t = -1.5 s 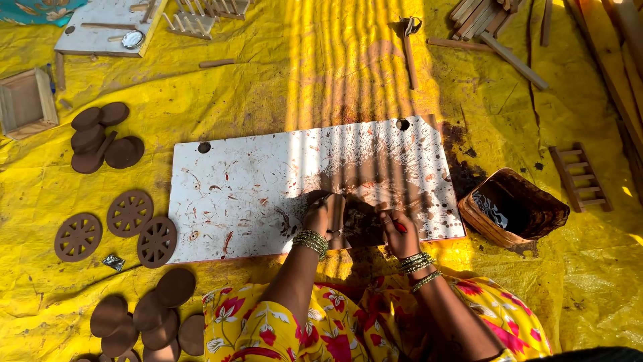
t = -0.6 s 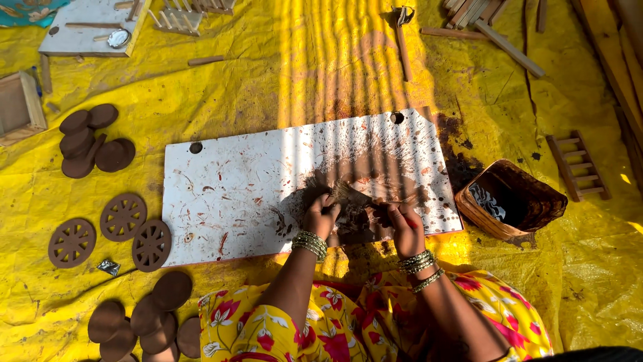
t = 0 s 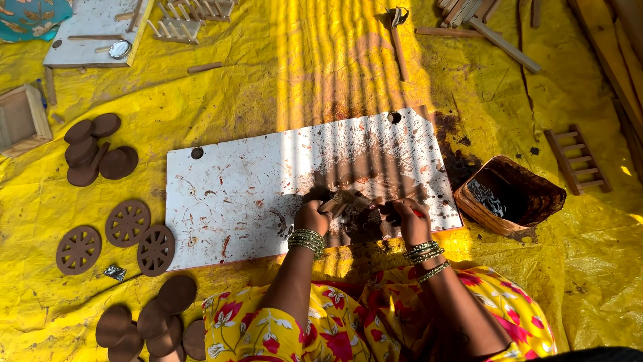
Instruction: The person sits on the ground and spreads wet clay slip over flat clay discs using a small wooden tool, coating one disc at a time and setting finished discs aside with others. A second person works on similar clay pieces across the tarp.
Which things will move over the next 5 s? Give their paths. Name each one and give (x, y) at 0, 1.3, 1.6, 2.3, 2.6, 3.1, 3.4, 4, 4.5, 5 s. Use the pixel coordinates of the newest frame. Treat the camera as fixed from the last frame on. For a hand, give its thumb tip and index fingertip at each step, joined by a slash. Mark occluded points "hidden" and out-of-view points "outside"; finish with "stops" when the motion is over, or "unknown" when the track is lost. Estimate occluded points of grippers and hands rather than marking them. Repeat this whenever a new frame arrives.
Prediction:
red-handled brush: (380, 207) (376, 215) (379, 213) (364, 226) (367, 220) (378, 218) (384, 206) (372, 215) (368, 215) (367, 203)
left hand: (330, 212)/(322, 206) (325, 205)/(317, 193) (323, 207)/(317, 192) (325, 209)/(320, 202) (325, 203)/(315, 195) (316, 203)/(314, 192) (311, 190)/(316, 183) (305, 186)/(321, 187) (308, 183)/(321, 188) (327, 200)/(317, 190)
right hand: (398, 201)/(389, 207) (377, 218)/(377, 221) (384, 215)/(380, 215) (366, 230)/(365, 226) (369, 222)/(369, 220) (382, 221)/(381, 224) (391, 208)/(387, 205) (377, 218)/(376, 217) (373, 218)/(369, 212) (373, 208)/(368, 203)

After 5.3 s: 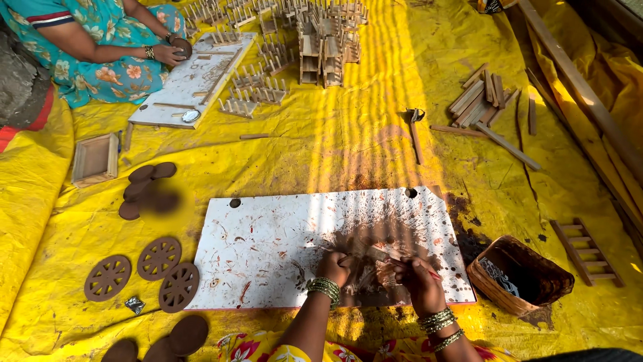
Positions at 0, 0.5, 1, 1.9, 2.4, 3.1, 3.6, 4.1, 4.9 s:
red-handled brush: (398, 262) (398, 266) (399, 265) (401, 263) (394, 265) (389, 269) (384, 272) stops
left hand: (348, 267)/(346, 257) (349, 269)/(348, 257) (356, 268)/(345, 261) (354, 262)/(352, 258) (353, 262)/(349, 256) (348, 269)/(336, 254) (337, 247)/(339, 246) (338, 255)/(340, 250) (341, 263)/(340, 250)
right hand: (417, 260)/(405, 261) (406, 266)/(401, 264) (408, 269)/(407, 265) (409, 265)/(407, 263) (400, 267)/(397, 267) (397, 268)/(391, 269) (388, 274)/(380, 270) stops

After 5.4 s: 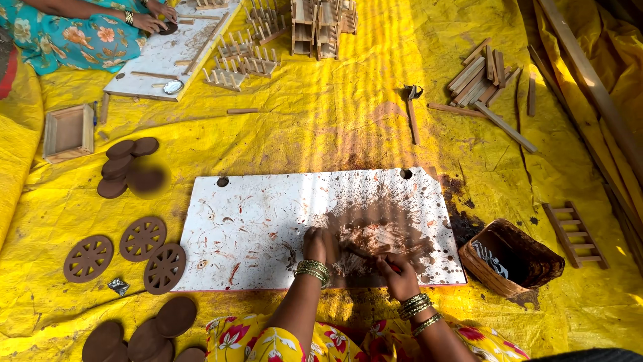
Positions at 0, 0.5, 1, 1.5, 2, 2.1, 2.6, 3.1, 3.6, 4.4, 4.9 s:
brown clay-coated disc: (328, 246) (330, 245) (330, 243) (334, 234) (331, 242) (338, 247) (327, 246) (325, 243) (320, 246) (341, 264) (320, 224)
red-handled brush: (372, 257) (366, 261) (367, 269) (372, 272) (366, 303) (375, 308) (347, 309) (344, 331) (361, 327) (368, 272) (365, 253)
left hand: (319, 223)/(325, 227) (310, 225)/(325, 230) (321, 219)/(321, 224) (328, 218)/(339, 212) (308, 237)/(328, 220) (314, 237)/(337, 223) (300, 242)/(319, 225) (298, 241)/(315, 227) (293, 245)/(314, 227) (322, 259)/(340, 239) (303, 210)/(315, 205)
right hand: (379, 260)/(376, 264) (372, 270)/(368, 268) (372, 273)/(368, 266) (379, 293)/(375, 279) (384, 341)/(379, 316) (387, 342)/(383, 320) (358, 342)/(356, 320) outside/(347, 349) outside/(372, 351) (387, 295)/(380, 280) (381, 264)/(373, 254)

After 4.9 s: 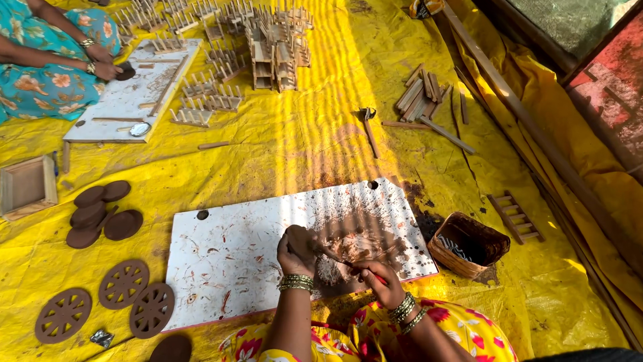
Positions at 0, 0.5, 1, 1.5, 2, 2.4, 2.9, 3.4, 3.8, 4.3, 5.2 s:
brown clay-coated disc: (300, 243) (325, 263) (317, 267) (322, 267) (321, 264) (320, 263) (325, 261) (322, 261) (316, 262) (310, 261) (317, 258)
red-handled brush: (347, 262) (359, 258) (351, 256) (354, 264) (362, 261) (364, 261) (366, 263) (366, 256) (353, 263) (343, 272) (359, 259)
left hand: (283, 233)/(293, 226) (318, 244)/(326, 247) (320, 262)/(313, 249) (325, 272)/(324, 264) (325, 268)/(318, 263) (321, 268)/(316, 261) (320, 269)/(316, 264) (318, 269)/(314, 263) (318, 267)/(313, 262) (313, 266)/(305, 253) (317, 264)/(308, 256)
right hand: (363, 270)/(354, 263) (369, 262)/(366, 266) (359, 270)/(356, 261) (365, 269)/(362, 265) (375, 271)/(368, 262) (376, 269)/(371, 263) (374, 270)/(371, 268) (374, 263)/(368, 261) (362, 270)/(357, 266) (355, 284)/(350, 281) (368, 268)/(363, 263)

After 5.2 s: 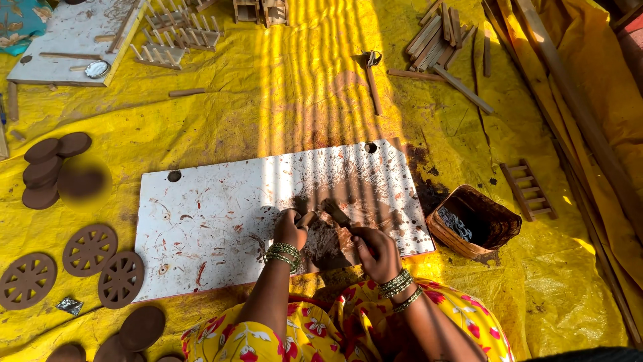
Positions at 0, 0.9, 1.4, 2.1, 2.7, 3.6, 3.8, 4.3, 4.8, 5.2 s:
red-handled brush: (350, 227) (346, 234) (332, 234) (336, 232) (347, 220) (333, 225) (348, 222) (335, 227) (331, 230) (340, 225)
right hand: (358, 238)/(353, 231) (354, 240)/(352, 238) (346, 243)/(340, 239) (349, 240)/(344, 234) (355, 228)/(351, 224) (349, 235)/(345, 230) (353, 230)/(348, 227) (345, 236)/(340, 232) (342, 243)/(335, 237) (348, 236)/(345, 229)

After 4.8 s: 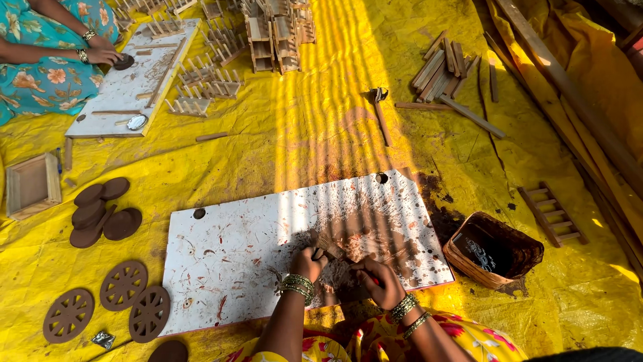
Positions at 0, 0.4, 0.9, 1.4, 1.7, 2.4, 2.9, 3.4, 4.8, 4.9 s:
brown clay-coated disc: (318, 253) (318, 249) (321, 248) (317, 260) (318, 256) (325, 259) (334, 258) (317, 249) (326, 250) (325, 251)
left hand: (326, 258)/(318, 253) (325, 254)/(316, 248) (317, 249)/(315, 232) (313, 232)/(317, 239) (317, 237)/(317, 231) (324, 238)/(314, 246) (322, 260)/(312, 245) (316, 251)/(311, 242) (327, 234)/(326, 241) (324, 235)/(325, 233)
right hand: (360, 274)/(353, 269) (366, 267)/(363, 260) (368, 260)/(366, 264) (359, 268)/(360, 274) (361, 265)/(358, 269) (360, 266)/(355, 271) (358, 267)/(357, 261) (354, 277)/(351, 264) (364, 268)/(358, 263) (358, 278)/(351, 273)

